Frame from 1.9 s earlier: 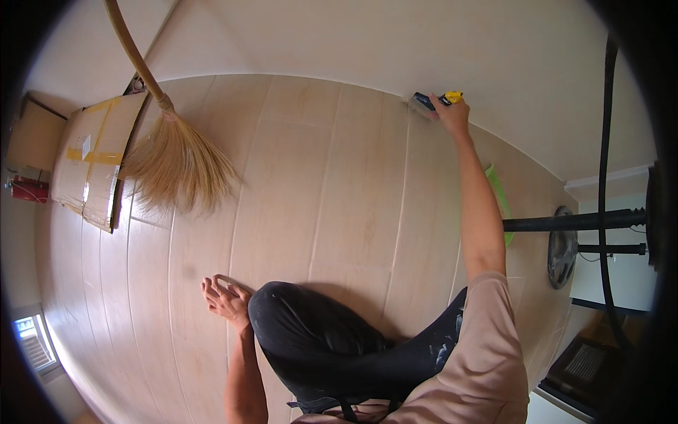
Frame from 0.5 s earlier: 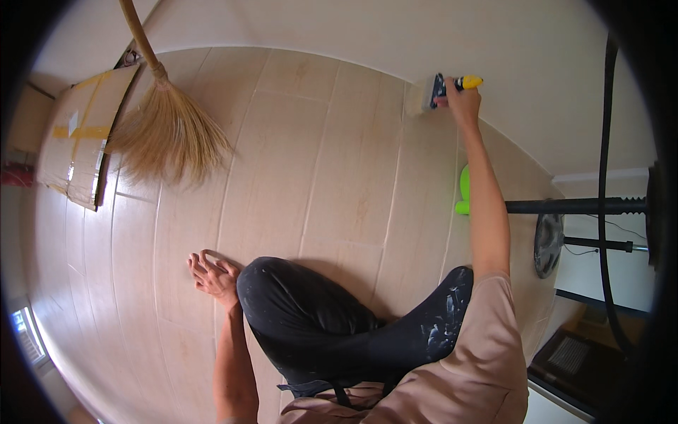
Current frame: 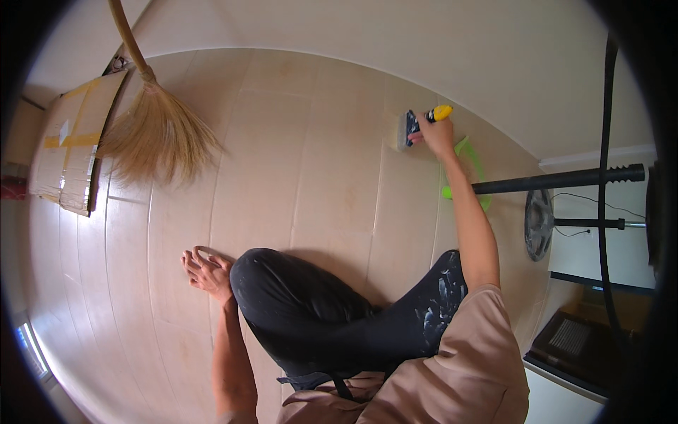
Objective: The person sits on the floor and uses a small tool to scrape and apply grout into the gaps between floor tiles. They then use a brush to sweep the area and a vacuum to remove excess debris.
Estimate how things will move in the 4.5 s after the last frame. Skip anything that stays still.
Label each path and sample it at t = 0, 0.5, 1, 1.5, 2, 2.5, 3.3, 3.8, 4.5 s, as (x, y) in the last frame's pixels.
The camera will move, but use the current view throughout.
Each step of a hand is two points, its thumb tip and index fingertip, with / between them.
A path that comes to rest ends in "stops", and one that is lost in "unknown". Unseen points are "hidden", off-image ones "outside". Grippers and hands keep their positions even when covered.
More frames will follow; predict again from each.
paintbrush with blue and yellow handle: (413, 126) (402, 91) (412, 178) (399, 154) (395, 122) (388, 238) (420, 167) (399, 247) (408, 164)
left hand: (210, 261)/(194, 248) (216, 257)/(198, 244) (210, 256)/(194, 244) (208, 258)/(192, 246) (210, 251)/(195, 240) (205, 250)/(190, 240) (206, 247)/(192, 238) (203, 250)/(188, 240) (200, 250)/(187, 241)
right hand: (416, 114)/(419, 120) (403, 99)/(405, 90) (419, 186)/(413, 172) (398, 146)/(396, 144) (395, 132)/(392, 116) (399, 259)/(388, 243) (421, 170)/(420, 156) (405, 258)/(401, 243) (417, 165)/(413, 148)

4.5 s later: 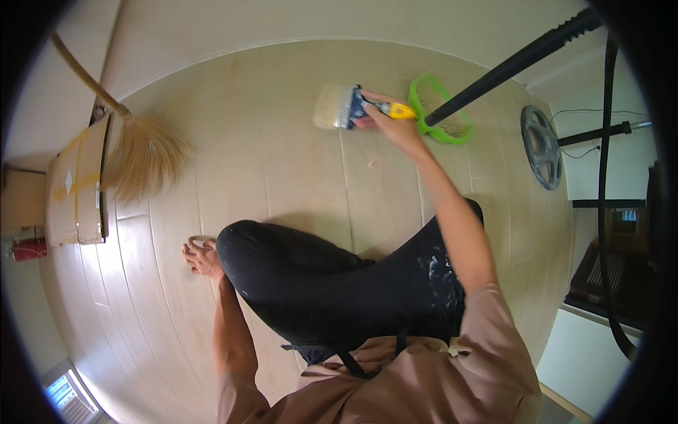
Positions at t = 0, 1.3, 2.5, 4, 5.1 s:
paintbrush with blue and yellow handle: (358, 108) (434, 179) (433, 148) (364, 178) (375, 171)
green dustpan with long black handle: (440, 110) (450, 120) (315, 163) (309, 174) (261, 128)
left hand: (204, 244)/(191, 238) (511, 71)/(496, 49) (216, 149)/(212, 124) (226, 145)/(217, 126) (117, 208)/(106, 203)
right hand: (366, 106)/(360, 92) (437, 190)/(431, 178) (432, 164)/(431, 153) (359, 196)/(357, 184) (375, 169)/(370, 168)

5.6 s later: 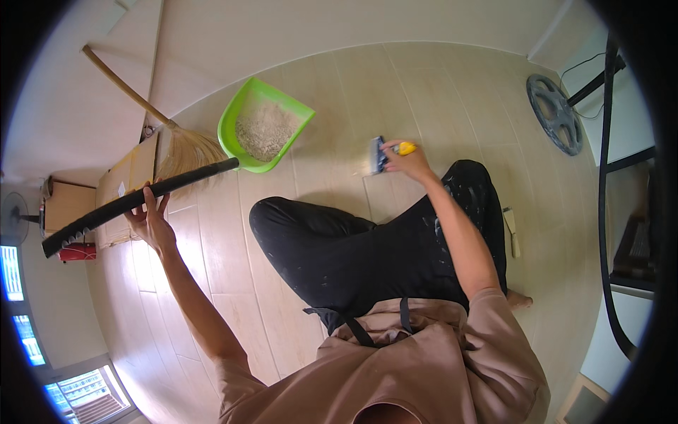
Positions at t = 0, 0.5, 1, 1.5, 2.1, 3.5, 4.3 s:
paintbrush with blue and yellow handle: (382, 154) (420, 131) (410, 132) (375, 141) (510, 138) (496, 292) (496, 292)
green dustpan with long black handle: (263, 127) (310, 150) (310, 154) (309, 153) (290, 145) (215, 226) (210, 259)
small cream-handled scraper: (512, 231) (512, 231) (512, 231) (512, 231) (512, 231) hidden (196, 86)
left hand: (148, 189)/(131, 189) (208, 136)/(194, 124) (218, 124)/(204, 115) (219, 121)/(206, 113) (174, 140)/(159, 134) (143, 262)/(133, 271) (292, 303)/(278, 294)
right hand: (384, 151)/(382, 149) (415, 142)/(414, 139) (391, 146)/(392, 143) (362, 157)/(362, 155) (493, 153)/(496, 137) (520, 213)/(521, 207) (292, 54)/(282, 48)

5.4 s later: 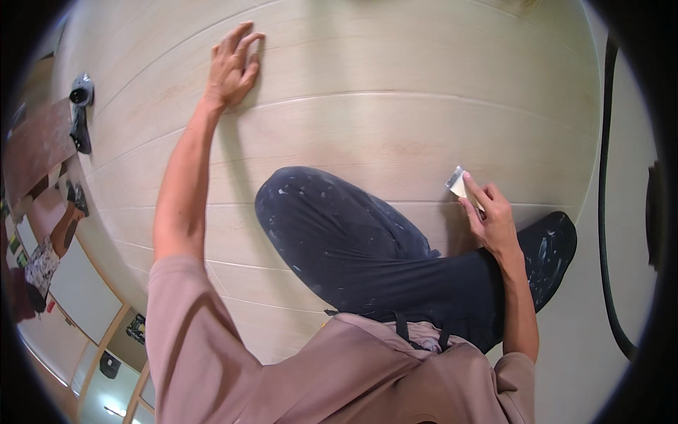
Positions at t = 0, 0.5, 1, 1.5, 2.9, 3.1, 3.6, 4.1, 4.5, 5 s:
small cream-handled scraper: (462, 188) (472, 164) (445, 144) (456, 145) (452, 161) (452, 159) (456, 161) stops
left hand: (253, 61)/(263, 36) (371, 87)/(358, 67) (441, 136)/(440, 147) (441, 130)/(441, 137) (453, 149)/(451, 161) (441, 147)/(437, 159) (452, 145)/(449, 158) (463, 154)/(463, 167) (467, 159)/(466, 174) (465, 156)/(462, 169)
right hand: (463, 205)/(465, 178) (467, 164)/(470, 139) (451, 157)/(451, 135) (454, 158)/(450, 137) (460, 172)/(459, 154) (453, 175)/(451, 156) (462, 176)/(461, 158) (476, 180)/(474, 162) stops

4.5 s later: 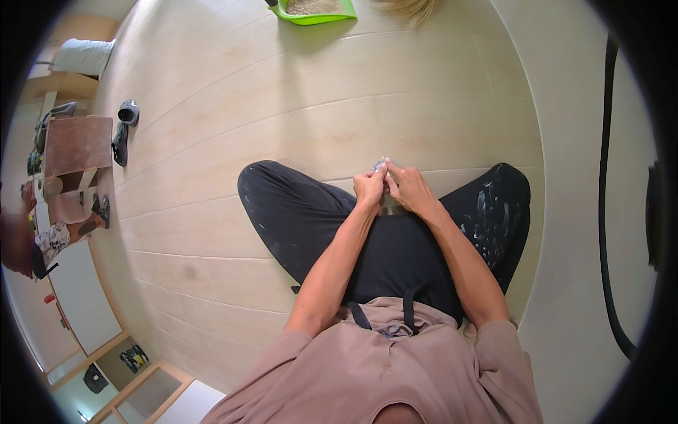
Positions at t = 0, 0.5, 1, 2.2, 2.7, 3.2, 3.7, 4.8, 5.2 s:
small cream-handled scraper: (381, 172) (381, 170) (380, 166) (377, 141) (374, 125) (371, 115) (375, 127) (383, 170) (382, 176)
left hand: (383, 164)/(386, 177) (384, 163)/(385, 176) (381, 156)/(380, 168) (379, 134)/(375, 145) (377, 120)/(374, 132) (377, 114)/(374, 126) (378, 123)/(375, 135) (387, 164)/(388, 175) (385, 170)/(386, 183)
right hand: (388, 179)/(387, 162) (390, 176)/(389, 159) (386, 169)/(386, 155) (382, 144)/(382, 134) (380, 130)/(380, 118) (378, 124)/(378, 114) (381, 132)/(381, 119) (389, 179)/(389, 162) (390, 185)/(390, 168)

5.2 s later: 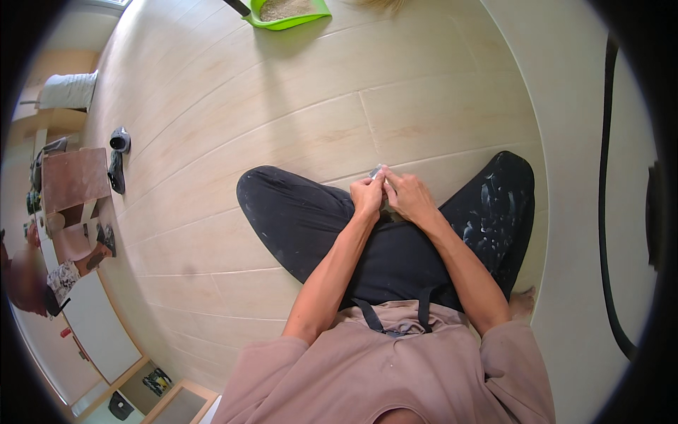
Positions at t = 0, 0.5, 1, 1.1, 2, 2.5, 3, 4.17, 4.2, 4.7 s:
small cream-handled scraper: (378, 176) (373, 163) (376, 165) (376, 167) (371, 139) (362, 113) (374, 120) (386, 177) (386, 176) (381, 171)
left hand: (381, 169)/(383, 182) (379, 164)/(379, 178) (380, 158)/(376, 171) (380, 161)/(377, 174) (372, 132)/(370, 143) (368, 111)/(367, 123) (330, 122)/(334, 129) (247, 241)/(242, 240) (253, 232)/(249, 230) (381, 162)/(383, 172)
right hand: (388, 185)/(385, 167) (383, 176)/(382, 159) (382, 174)/(381, 159) (383, 174)/(381, 158) (376, 145)/(375, 132) (374, 127)/(370, 112) (379, 125)/(380, 110) (390, 184)/(388, 165) (391, 183)/(389, 165) (388, 177)/(386, 159)

